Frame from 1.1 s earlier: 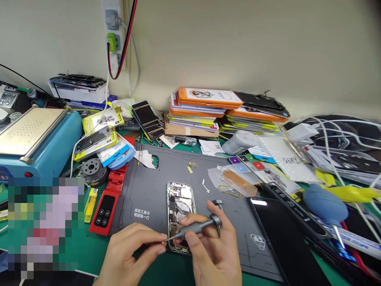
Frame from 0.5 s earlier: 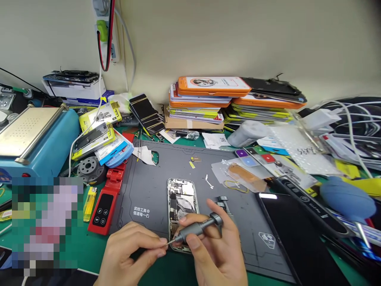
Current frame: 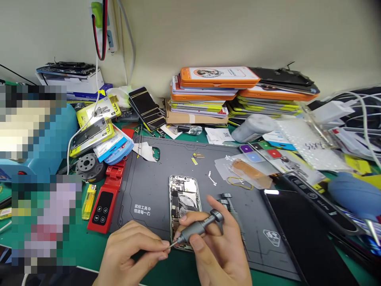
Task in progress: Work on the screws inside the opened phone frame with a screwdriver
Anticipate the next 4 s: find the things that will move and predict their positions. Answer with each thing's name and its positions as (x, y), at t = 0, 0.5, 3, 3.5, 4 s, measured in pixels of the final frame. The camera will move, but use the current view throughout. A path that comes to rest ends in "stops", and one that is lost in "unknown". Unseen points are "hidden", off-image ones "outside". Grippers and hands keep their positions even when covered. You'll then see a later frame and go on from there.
gray precision screwdriver: (198, 228) (198, 229) hidden hidden (271, 237)

